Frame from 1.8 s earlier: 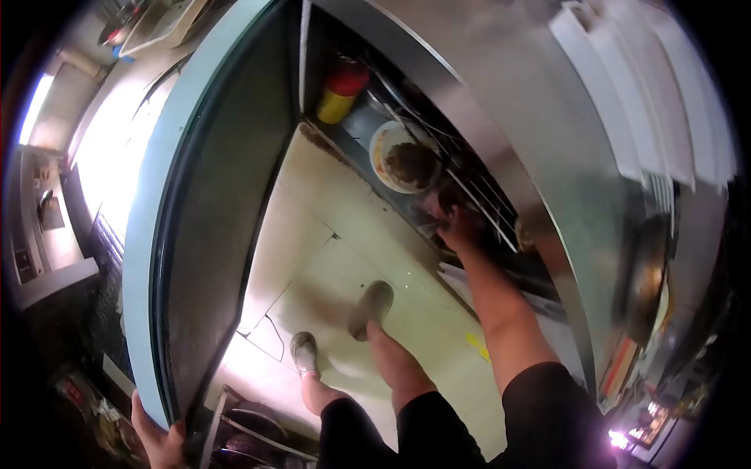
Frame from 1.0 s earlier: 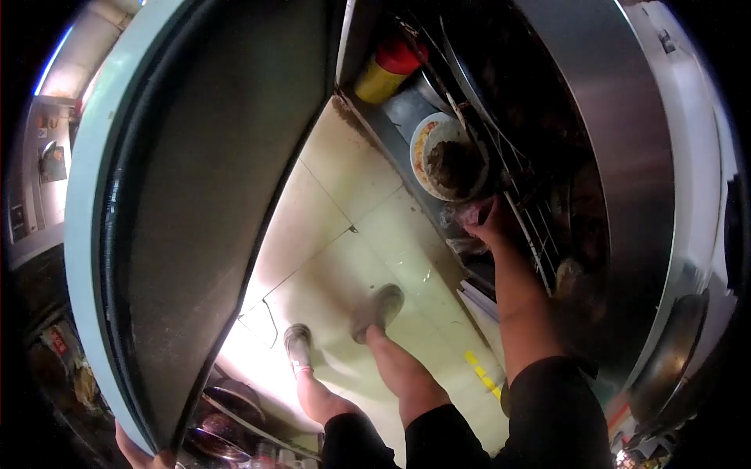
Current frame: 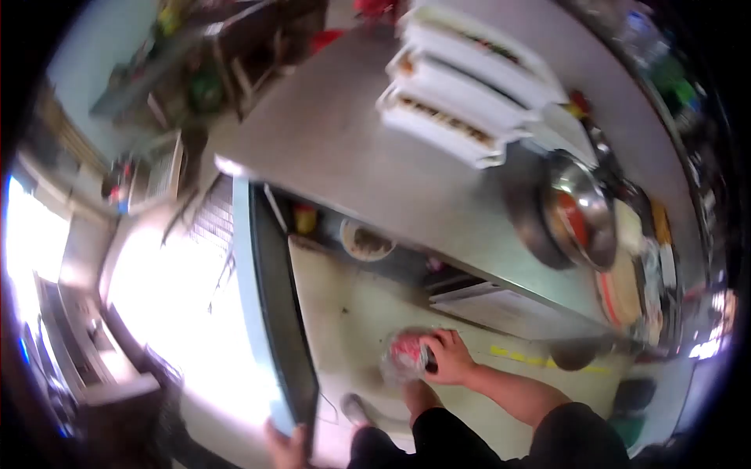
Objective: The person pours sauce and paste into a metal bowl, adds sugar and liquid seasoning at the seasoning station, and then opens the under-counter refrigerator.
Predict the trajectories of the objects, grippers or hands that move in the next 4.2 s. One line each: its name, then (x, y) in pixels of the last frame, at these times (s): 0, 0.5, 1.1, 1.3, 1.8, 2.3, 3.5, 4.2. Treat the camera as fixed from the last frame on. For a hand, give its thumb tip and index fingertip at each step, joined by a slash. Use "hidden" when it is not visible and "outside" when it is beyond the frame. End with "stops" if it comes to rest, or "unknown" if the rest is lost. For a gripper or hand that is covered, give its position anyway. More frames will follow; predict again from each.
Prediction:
pale blue refrigerator door: (273, 314) (531, 341) hidden hidden hidden hidden hidden hidden
open can of red paste: (415, 353) (587, 411) (575, 259) (539, 212) (526, 202) (522, 195) (526, 205) (543, 204)
clear plastic bag: (402, 356) (570, 423) (558, 248) (526, 197) (533, 171) (548, 179) stops
small wooden spoon: hidden hidden hidden hidden hidden (531, 206) (547, 197) (550, 202)
left hand: (299, 427)/(281, 418) (526, 439)/(543, 397) (525, 226)/(523, 227) (496, 183)/(500, 189) (529, 159)/(529, 156) (521, 198)/(483, 160) (518, 243)/(510, 193) (523, 242)/(530, 186)
right hand: (427, 368)/(425, 340) (570, 435)/(609, 388) (577, 297)/(585, 238) (546, 245)/(545, 185) (531, 213)/(537, 189) (533, 224)/(541, 198) (545, 206)/(549, 204) (548, 230)/(553, 219)

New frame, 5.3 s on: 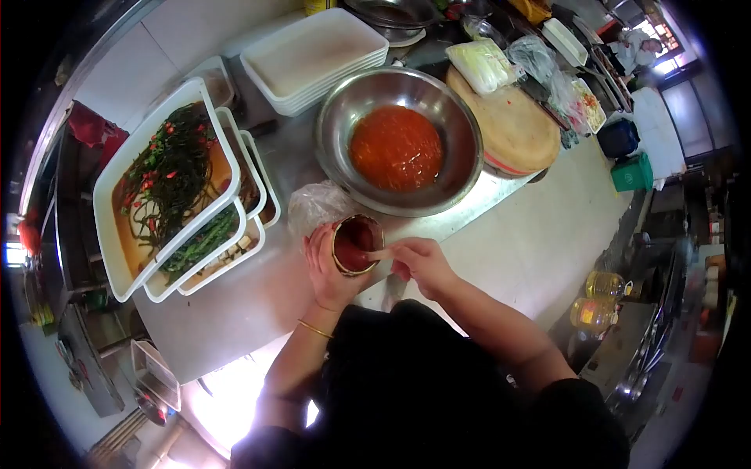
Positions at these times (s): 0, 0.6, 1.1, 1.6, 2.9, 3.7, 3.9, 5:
small wooden spoon: (372, 256) (386, 225) (354, 149) (386, 139) (369, 249) (396, 222) (402, 153) (378, 234)
left hand: (372, 259)/(335, 227) (370, 249)/(325, 218) (367, 258)/(325, 220) (368, 269)/(320, 224) (369, 265)/(341, 229) (370, 255)/(327, 220) (369, 256)/(329, 222) (369, 261)/(335, 221)
right hand: (396, 247)/(387, 252) (426, 219)/(415, 216) (372, 163)/(366, 155) (407, 138)/(404, 136) (377, 245)/(372, 245) (431, 218)/(418, 214) (424, 166)/(412, 152) (414, 246)/(399, 235)

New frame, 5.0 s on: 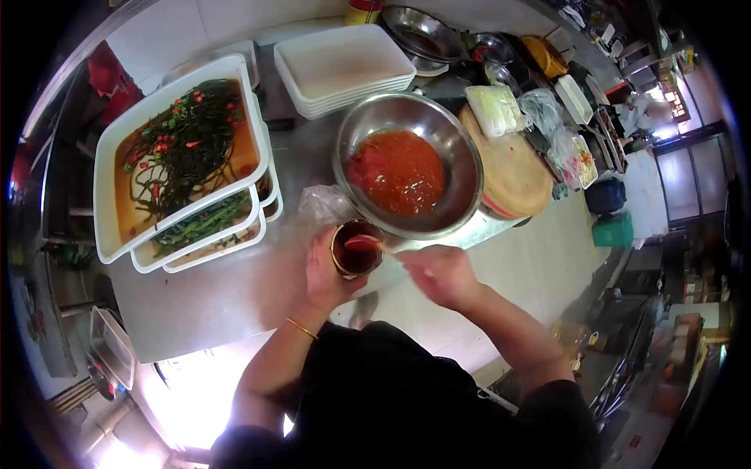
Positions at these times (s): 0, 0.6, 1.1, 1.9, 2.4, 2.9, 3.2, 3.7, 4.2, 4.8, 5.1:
open can of red paste: (357, 249) (366, 259) (354, 250) (340, 252) (347, 251) (355, 249) stops
clear plastic bag: (325, 205) (325, 205) (325, 205) (325, 205) (325, 205) (325, 205) (325, 205) (331, 204) (335, 208) (365, 225) (359, 248)
small wooden spoon: (383, 249) (378, 271) (394, 241) (387, 162) (385, 169) (407, 163) (372, 257) (391, 254) stops
left hand: (364, 273)/(340, 229) (371, 277)/(349, 238) (364, 268)/(330, 228) (358, 277)/(318, 231) (356, 276)/(318, 234) (333, 276)/(312, 244) (306, 253)/(307, 238) (324, 213)/(330, 206) (323, 221)/(325, 212) (346, 227)/(342, 225) (362, 291)/(360, 287)
right hand: (416, 265)/(404, 252) (392, 270)/(383, 268) (425, 244)/(415, 237) (406, 182)/(401, 170) (400, 182)/(396, 173) (425, 182)/(419, 175) (401, 263)/(396, 250) (394, 294)/(394, 273) (376, 252)/(375, 241) (382, 263)/(392, 231) (384, 255)/(385, 236)

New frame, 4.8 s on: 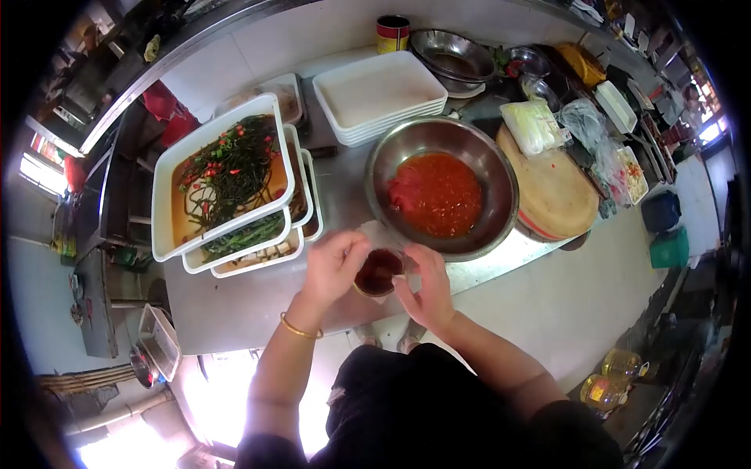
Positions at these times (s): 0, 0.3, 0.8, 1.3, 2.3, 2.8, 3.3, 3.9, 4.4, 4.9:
clear plastic bag: (381, 244) (376, 265) (380, 289) (360, 276) hidden hidden hidden (349, 270) stops
left hand: (365, 245)/(362, 244) (379, 306)/(376, 301) (349, 317)/(341, 304) (340, 307)/(332, 294) (479, 389)/(488, 383) unknown
right hand: (400, 280)/(408, 250) (406, 273)/(405, 256) (418, 311)/(425, 287) (397, 287)/(413, 258) outside unknown

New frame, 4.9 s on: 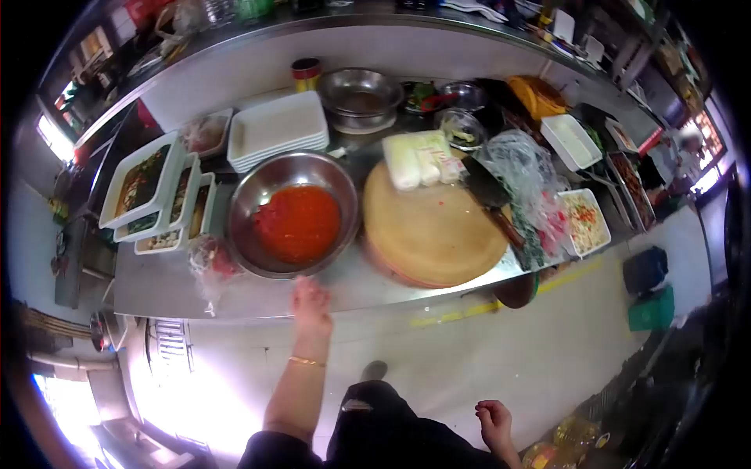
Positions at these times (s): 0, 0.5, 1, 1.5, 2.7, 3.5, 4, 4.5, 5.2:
large metal bowl of red sauce: (293, 215) (288, 233) (290, 238) (422, 306) outside hidden hidden hidden hidden
left hand: (298, 282)/(305, 285) (256, 297)/(262, 302) (280, 294)/(271, 295) (364, 360)/(357, 348) outside unknown
right hand: (481, 408)/(479, 405) (483, 393)/(481, 390) (483, 407)/(482, 404) (488, 437)/(490, 433) unknown

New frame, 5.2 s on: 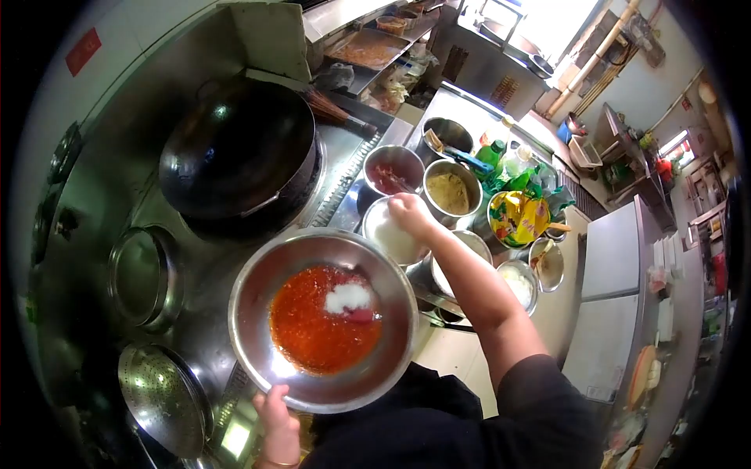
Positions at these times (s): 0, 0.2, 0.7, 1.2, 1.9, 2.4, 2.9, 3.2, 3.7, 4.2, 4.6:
large metal bowl of red sauce: (323, 320) (323, 321) (323, 324) (326, 325) (324, 326) (311, 325) (321, 324) (319, 326) (309, 333) (300, 337) (285, 341)
left hand: (281, 387)/(275, 371) (283, 387)/(275, 371) (282, 389)/(276, 374) (283, 390)/(278, 373) (283, 389)/(279, 376) (272, 391)/(267, 379) (278, 391)/(273, 378) (277, 395)/(269, 381) (270, 403)/(264, 390) (267, 407)/(263, 396) (262, 412)/(251, 401)
right hand: (393, 203)/(391, 210) (394, 211)/(390, 218) (381, 236)/(381, 219) (393, 204)/(389, 210) (392, 241)/(407, 207) (380, 225)/(385, 221) (345, 296)/(329, 274) (315, 294)/(327, 295) (303, 312)/(288, 302) (269, 325)/(260, 306) (266, 327)/(245, 306)

